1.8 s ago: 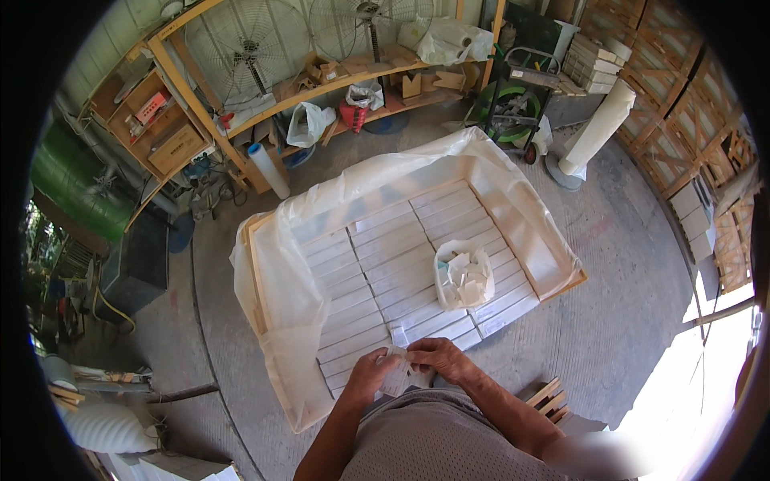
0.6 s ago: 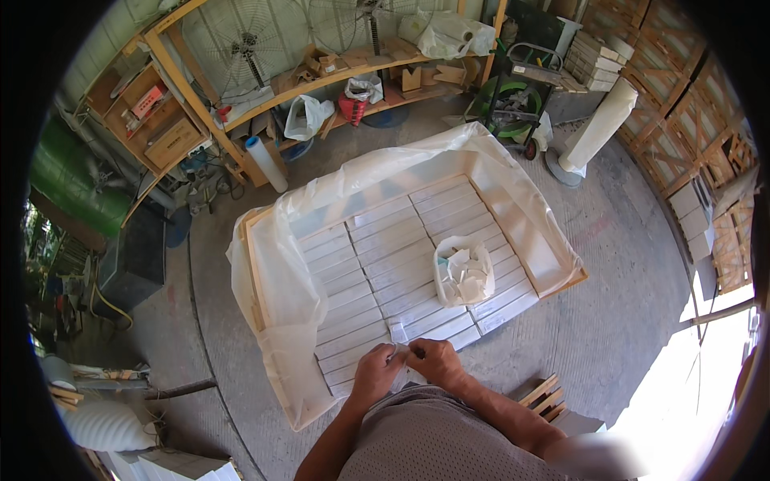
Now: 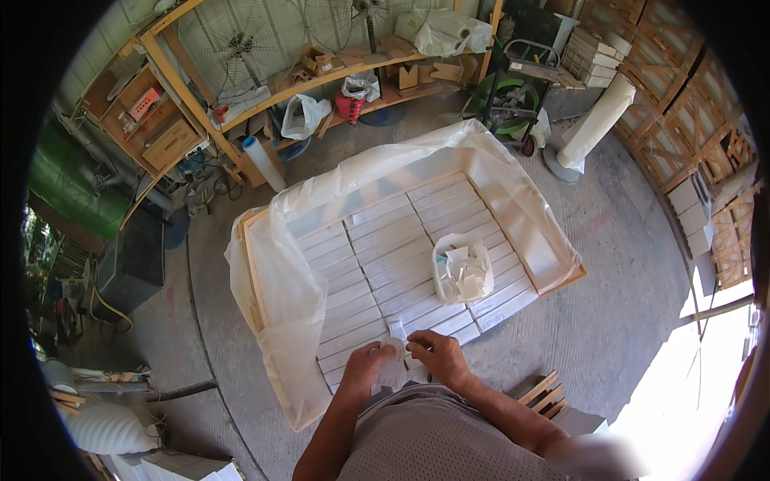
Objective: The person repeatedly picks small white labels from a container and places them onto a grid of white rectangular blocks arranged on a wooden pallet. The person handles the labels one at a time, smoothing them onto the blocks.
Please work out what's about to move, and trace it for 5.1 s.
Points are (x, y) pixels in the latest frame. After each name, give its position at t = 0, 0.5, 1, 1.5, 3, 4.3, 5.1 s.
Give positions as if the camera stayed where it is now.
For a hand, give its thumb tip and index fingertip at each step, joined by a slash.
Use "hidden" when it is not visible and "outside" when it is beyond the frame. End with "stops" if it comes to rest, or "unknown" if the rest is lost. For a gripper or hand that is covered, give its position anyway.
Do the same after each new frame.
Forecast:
white printed label: (392, 364) (396, 359) (420, 361) (468, 322) (344, 348) (327, 338) (326, 339)
blank label backing paper: hidden hidden (404, 369) (442, 325) hidden hidden hidden
left hand: (389, 349)/(396, 351) (395, 353)/(396, 354) (399, 347)/(408, 347) (430, 327)/(428, 330) (331, 352)/(330, 353) (327, 346)/(322, 341) (329, 354)/(323, 350)
right hand: (413, 346)/(410, 340) (406, 351)/(409, 342) (416, 343)/(417, 340) (485, 321)/(481, 324) (357, 340)/(356, 342) (337, 344)/(337, 341) (355, 348)/(354, 344)

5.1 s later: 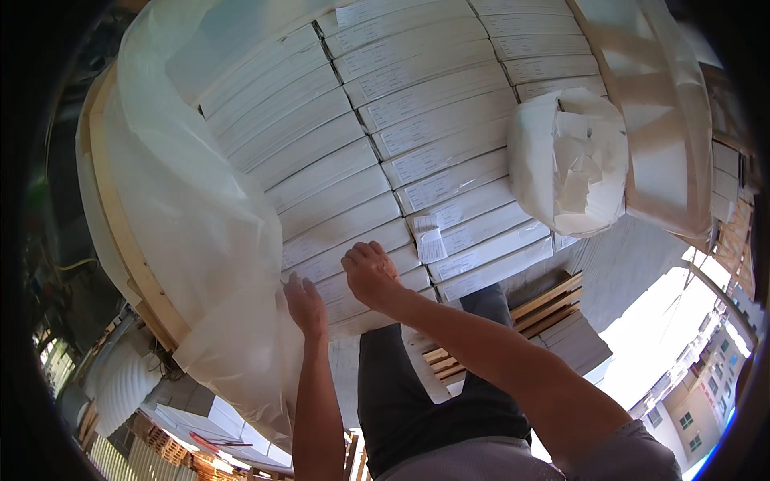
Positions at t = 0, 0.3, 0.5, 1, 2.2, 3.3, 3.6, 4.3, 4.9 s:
white printed label: hidden (372, 350) (401, 392) (457, 456) (482, 480) (489, 473) outside (493, 465) (541, 412)
left hand: (309, 280)/(298, 271) (342, 306)/(383, 297) (368, 344)/(428, 330) (446, 434)/(497, 404) (497, 479)/(497, 445) outside/(490, 462) (494, 480)/(487, 450) (505, 473)/(493, 450) (538, 413)/(527, 384)
right hand: (354, 276)/(350, 264) (389, 329)/(392, 308) (413, 377)/(419, 357) (502, 442)/(492, 425) outside/(515, 460) (516, 462)/(520, 443) outside/(542, 469) (528, 463)/(531, 438) (547, 404)/(542, 383)

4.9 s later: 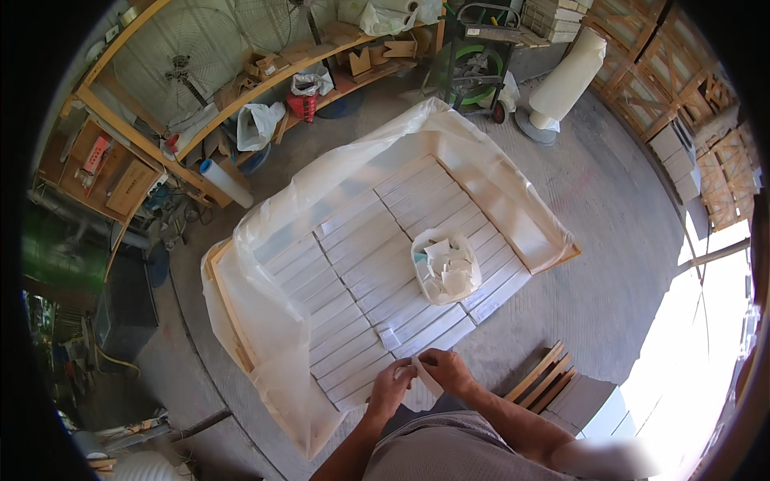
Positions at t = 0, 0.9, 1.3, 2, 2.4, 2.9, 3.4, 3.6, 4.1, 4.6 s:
white printed label: (427, 376) (460, 335) (401, 344) (307, 346) (309, 344) (308, 343) (311, 339) stops
blank label backing paper: (416, 392) (443, 283) stops
left hand: (413, 367)/(415, 364) (441, 303)/(432, 310) (400, 355)/(401, 361) (296, 354)/(298, 356) (300, 349)/(299, 351) (301, 346)/(295, 350) (316, 346)/(308, 339) (334, 347)/(325, 338) (337, 354)/(327, 343) (328, 365)/(317, 358)
right hand: (418, 364)/(419, 359) (468, 336)/(472, 337) (413, 338)/(416, 338) (321, 343)/(322, 342) (323, 347)/(322, 344) (323, 348)/(323, 343) (328, 342)/(328, 341) (340, 339)/(340, 339) (358, 348)/(358, 349) (373, 357)/(372, 358)

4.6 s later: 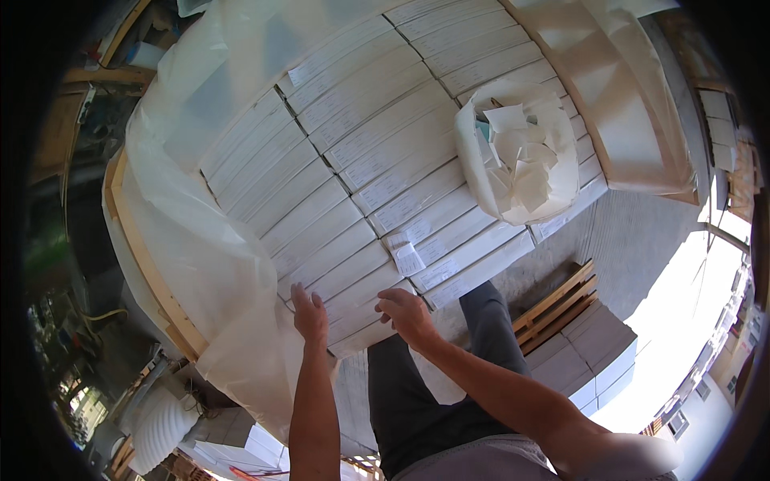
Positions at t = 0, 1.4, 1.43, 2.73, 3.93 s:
white printed label: hidden (403, 415) (403, 420) (436, 456) (442, 457)
left hand: (312, 294)/(296, 283) (365, 385)/(428, 364) (367, 390)/(432, 371) (419, 441)/(465, 422) (443, 450)/(455, 425)
right hand: (385, 301)/(381, 297) (424, 404)/(425, 384) (427, 407)/(428, 388) (466, 443)/(456, 427) (475, 461)/(469, 432)

